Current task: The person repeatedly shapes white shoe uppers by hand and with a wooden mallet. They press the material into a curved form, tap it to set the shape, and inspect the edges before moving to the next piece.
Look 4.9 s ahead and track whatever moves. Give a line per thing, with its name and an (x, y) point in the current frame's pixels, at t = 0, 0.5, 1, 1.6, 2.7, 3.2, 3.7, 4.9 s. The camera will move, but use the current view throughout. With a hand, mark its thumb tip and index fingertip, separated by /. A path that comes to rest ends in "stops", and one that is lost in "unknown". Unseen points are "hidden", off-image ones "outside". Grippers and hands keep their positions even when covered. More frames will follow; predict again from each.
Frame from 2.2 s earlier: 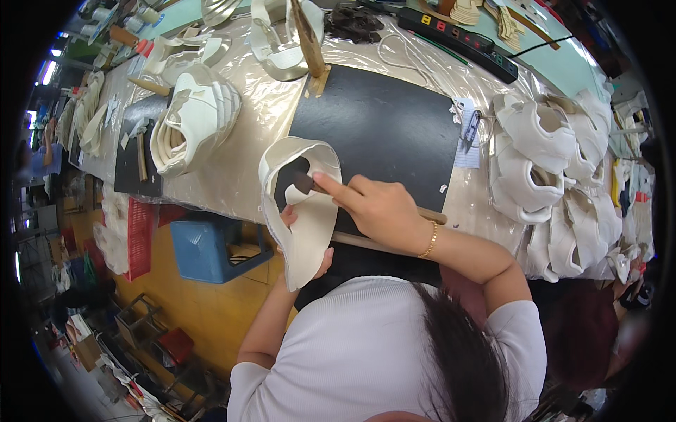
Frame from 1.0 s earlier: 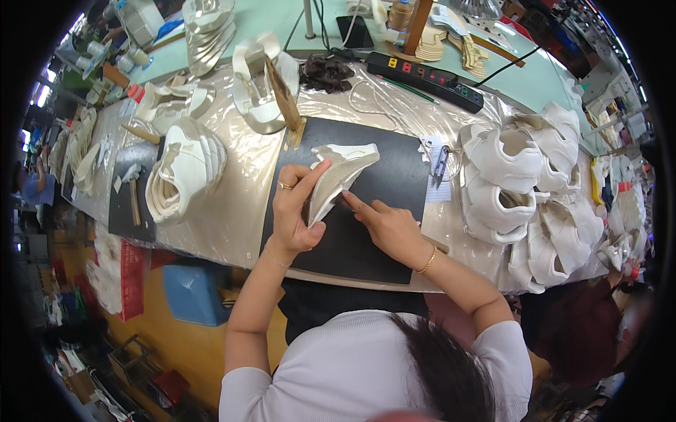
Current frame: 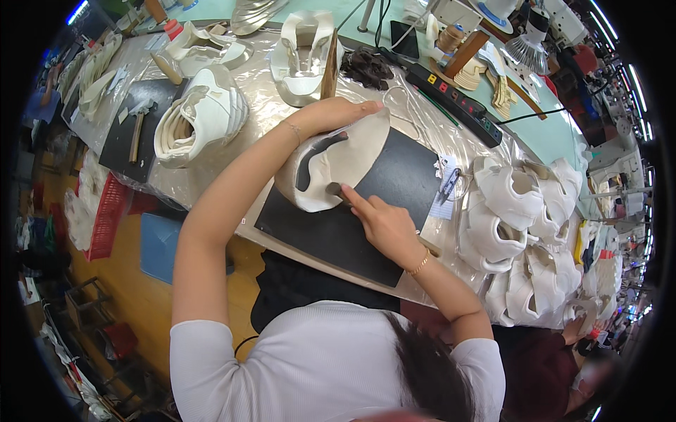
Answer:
white shoe upper: (336, 161) (334, 157) (334, 156) (339, 138) (313, 158) (281, 160) (269, 221) (354, 168)
wooden-handled hammer: (386, 222) (375, 169) (360, 170) (392, 156) (361, 198) (342, 193) (343, 233) (419, 192)
left hand: (382, 108)/(361, 116) (380, 94)/(366, 124) (374, 88)/(359, 125) (367, 81)/(358, 106) (285, 137)/(294, 140) (251, 162)/(255, 147) (277, 238)/(273, 242) outside
right hand: (359, 208)/(348, 180) (356, 175)/(345, 147) (344, 179)/(331, 149) (372, 169)/(373, 133) (343, 204)/(330, 175) (319, 192)/(305, 160) (318, 235)/(299, 206) (406, 198)/(406, 180)

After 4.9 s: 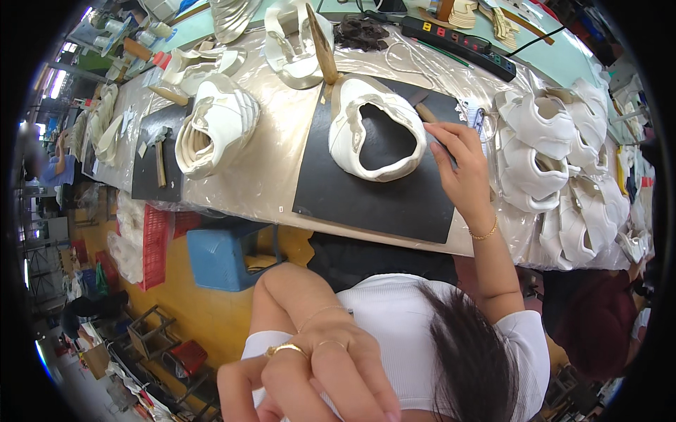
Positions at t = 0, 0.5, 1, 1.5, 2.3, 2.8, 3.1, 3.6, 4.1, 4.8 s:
white shoe upper: (372, 129) (360, 138) (350, 143) (360, 132) (366, 158) (288, 156) (189, 139) (216, 126) (221, 115) outside
nested stack of white shoe uppers: (215, 127) (215, 127) (215, 127) (215, 127) (215, 127) (215, 127) (215, 127) (207, 127) (189, 89) outside
left hand: outside outside outside (304, 233)/(320, 203) (332, 172)/(357, 162) (282, 191)/(307, 178) (276, 232)/(288, 222) (208, 177)/(221, 162) (200, 138)/(215, 124) outside
right hand: (433, 147)/(426, 127) (392, 175)/(394, 138) (371, 164)/(374, 117) (380, 149)/(382, 103) (361, 187)/(371, 176) (310, 199)/(318, 172) (185, 194)/(184, 175) (214, 175)/(203, 159) (193, 157)/(193, 136) outside

